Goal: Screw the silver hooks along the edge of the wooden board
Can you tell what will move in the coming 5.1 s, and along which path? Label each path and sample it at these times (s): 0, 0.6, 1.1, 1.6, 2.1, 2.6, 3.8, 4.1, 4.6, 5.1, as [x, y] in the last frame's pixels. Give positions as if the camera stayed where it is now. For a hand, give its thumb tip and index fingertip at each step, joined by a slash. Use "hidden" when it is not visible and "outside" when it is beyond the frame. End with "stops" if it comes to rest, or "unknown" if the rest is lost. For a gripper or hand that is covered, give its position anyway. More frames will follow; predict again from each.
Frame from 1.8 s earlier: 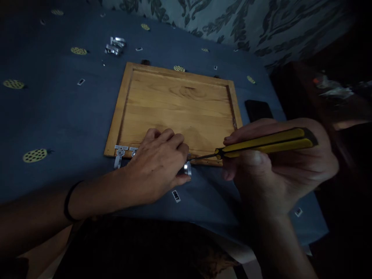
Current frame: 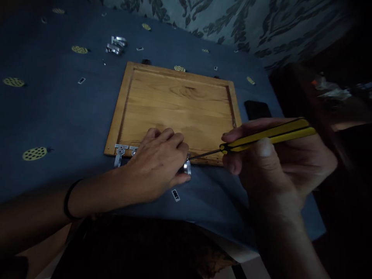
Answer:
yellow and black screwdriver: [253, 141] [260, 150] [252, 145] [257, 146] [258, 146] [260, 150] [250, 150] [254, 150] [262, 147] [254, 149]
right hand: [250, 138]/[245, 126] [260, 146]/[255, 141] [259, 141]/[254, 136] [258, 141]/[250, 138] [253, 142]/[249, 137] [260, 148]/[253, 140] [236, 154]/[242, 143] [228, 146]/[233, 151] [252, 141]/[247, 146] [242, 150]/[244, 130]

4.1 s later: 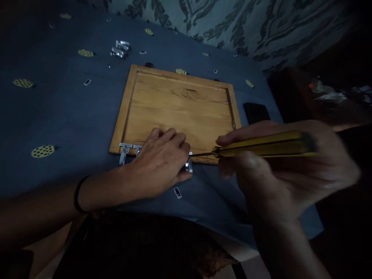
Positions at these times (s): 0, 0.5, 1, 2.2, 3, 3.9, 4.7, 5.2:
yellow and black screwdriver: [253, 147] [260, 145] [253, 146] [273, 147] [251, 148] [270, 146] [255, 153] [254, 155]
right hand: [230, 144]/[234, 148] [251, 140]/[247, 145] [242, 148]/[244, 129] [268, 139]/[254, 147] [232, 149]/[241, 133] [263, 142]/[258, 139] [228, 154]/[254, 143] [224, 149]/[235, 153]

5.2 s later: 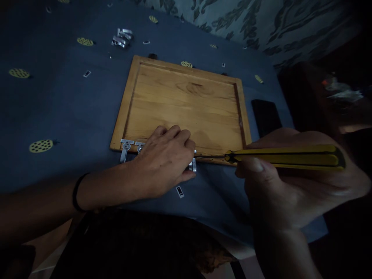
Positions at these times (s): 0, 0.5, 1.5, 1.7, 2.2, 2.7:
yellow and black screwdriver: [269, 157] [288, 158] [274, 157] [273, 157] [268, 156] [285, 158]
right hand: [234, 148]/[246, 153] [272, 152]/[268, 150] unknown

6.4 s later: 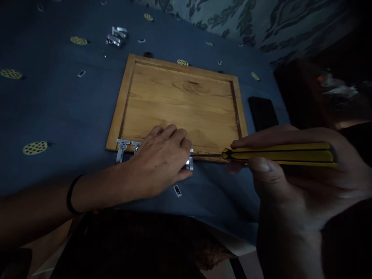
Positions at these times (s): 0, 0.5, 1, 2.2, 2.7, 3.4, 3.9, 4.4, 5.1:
yellow and black screwdriver: [264, 154] [260, 151] [282, 155] [263, 158] [263, 157] [263, 155] [262, 156] [271, 153] [266, 154]
right hand: [238, 152]/[251, 142] [222, 146]/[241, 141] [304, 150]/[268, 143] [233, 157]/[247, 155] unknown

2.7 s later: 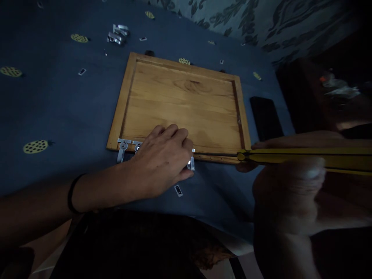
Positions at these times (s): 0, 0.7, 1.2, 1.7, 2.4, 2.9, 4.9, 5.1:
yellow and black screwdriver: [268, 158] [268, 156] [266, 157] [276, 154] [271, 155] [267, 149] [275, 173] [272, 172]

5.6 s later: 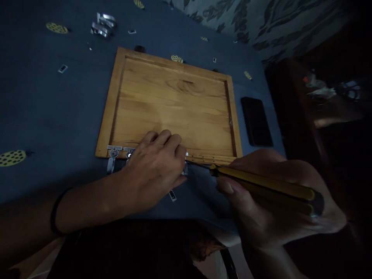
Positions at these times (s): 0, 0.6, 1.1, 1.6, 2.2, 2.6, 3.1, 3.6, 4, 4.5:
yellow and black screwdriver: [255, 181] [277, 181] [261, 175] [255, 193] [269, 191] [260, 182] [264, 178] [259, 176] [254, 171] [252, 173]
right hand: [203, 167]/[227, 191] [234, 169]/[234, 167] [230, 169]/[235, 184] [223, 187]/[225, 178] [238, 181]/[245, 174] [233, 175]/[242, 167] [236, 171]/[239, 173] [233, 170]/[235, 170] [222, 170]/[227, 159] [206, 169]/[226, 170]

